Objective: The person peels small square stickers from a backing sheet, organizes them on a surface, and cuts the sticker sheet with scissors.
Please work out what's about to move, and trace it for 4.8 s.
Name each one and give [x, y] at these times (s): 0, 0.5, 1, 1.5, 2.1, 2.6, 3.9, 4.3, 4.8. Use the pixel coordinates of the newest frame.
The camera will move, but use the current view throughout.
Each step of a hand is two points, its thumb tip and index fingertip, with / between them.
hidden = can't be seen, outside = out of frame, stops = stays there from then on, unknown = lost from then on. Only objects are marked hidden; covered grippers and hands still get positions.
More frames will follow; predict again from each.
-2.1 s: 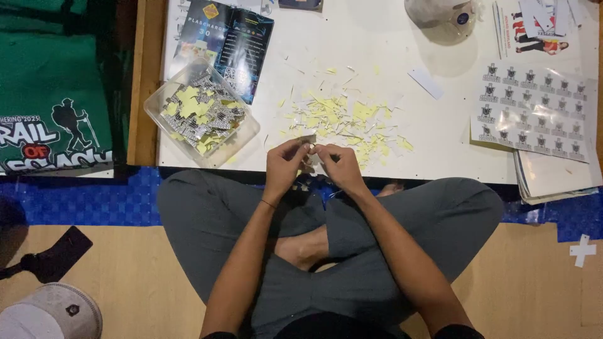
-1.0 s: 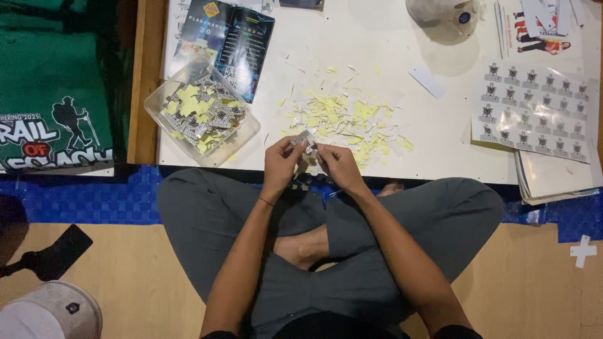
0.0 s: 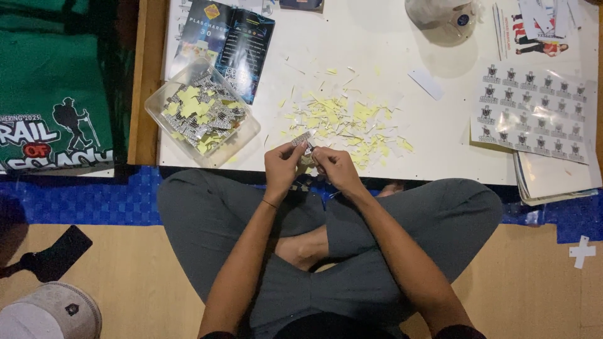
right hand: [316, 149]/[320, 169] [314, 150]/[319, 170] [315, 149]/[318, 169] [315, 148]/[315, 167] [318, 151]/[318, 149] [319, 145]/[319, 149] [317, 145]/[315, 164] [318, 146]/[314, 160] [317, 147]/[316, 147]

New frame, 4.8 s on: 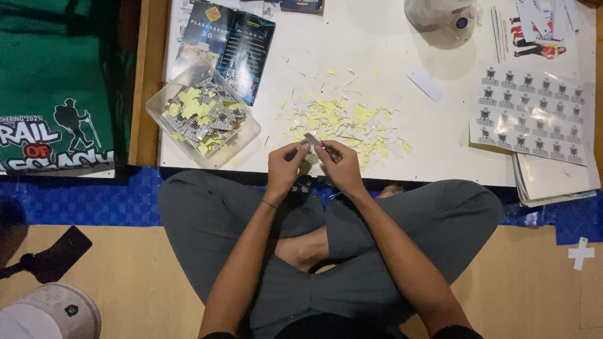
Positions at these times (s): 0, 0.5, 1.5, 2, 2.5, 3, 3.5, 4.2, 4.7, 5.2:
small black-and-white printed sticker: [312, 141] [311, 145] [316, 150] [319, 151] [317, 152] [316, 152] [313, 152] [305, 147] [297, 143] [300, 144]
left hand: [309, 148]/[309, 147] [308, 149]/[304, 135] [314, 149]/[311, 142] [316, 152]/[311, 146] [315, 151]/[310, 145] [312, 151]/[309, 144] [309, 148]/[304, 140] [314, 153]/[307, 135] [303, 145]/[294, 131] [307, 148]/[297, 135]
right hand: [316, 148]/[315, 148] [316, 151]/[318, 149] [323, 145]/[314, 143] [323, 143]/[313, 140] [323, 143]/[312, 146] [324, 144]/[313, 147] [328, 139]/[321, 133] [318, 151]/[317, 150] [320, 148]/[308, 156] [318, 145]/[314, 163]

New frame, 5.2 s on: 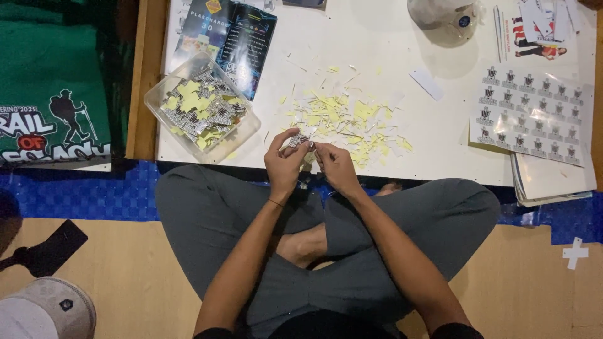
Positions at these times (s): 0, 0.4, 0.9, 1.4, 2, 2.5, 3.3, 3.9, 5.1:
small black-and-white printed sticker: [301, 141] [300, 141] [298, 143] [310, 147] [312, 148] [314, 149] [315, 149] [315, 149] [305, 144]
left hand: [307, 145]/[297, 131] [310, 144]/[296, 132] [304, 141]/[293, 130] [305, 141]/[298, 142] [307, 144]/[302, 146] [310, 147]/[303, 148] [313, 149]/[303, 127] [312, 148]/[304, 128] [314, 145]/[313, 150]
right hand: [318, 143]/[314, 161] [321, 144]/[313, 155] [321, 144]/[309, 150] [321, 141]/[315, 159] [321, 138]/[316, 158] [322, 138]/[319, 157] [323, 144]/[318, 155] [323, 144]/[316, 154] [317, 148]/[316, 149]

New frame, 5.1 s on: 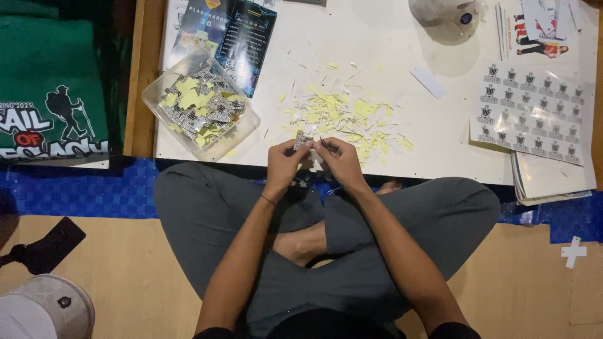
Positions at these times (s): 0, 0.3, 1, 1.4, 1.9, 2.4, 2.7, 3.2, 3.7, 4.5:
right hand: [315, 146]/[314, 147] [320, 145]/[310, 146] [313, 145]/[313, 159] [315, 145]/[312, 156] [314, 146]/[310, 154] [316, 146]/[316, 146] [317, 143]/[316, 146] [319, 149]/[312, 155] stops

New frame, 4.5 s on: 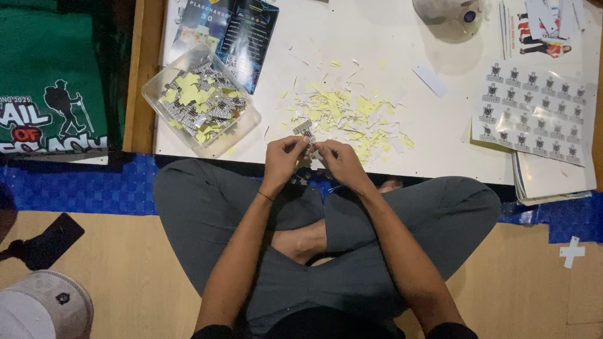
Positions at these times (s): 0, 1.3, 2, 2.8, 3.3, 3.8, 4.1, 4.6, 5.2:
small black-and-white printed sticker: [303, 131] [305, 133] [315, 139] [305, 133] stops
right hand: [319, 147]/[314, 154] [321, 143]/[318, 144] [324, 140]/[323, 141] [321, 135]/[317, 154] [320, 142]/[314, 153] stops

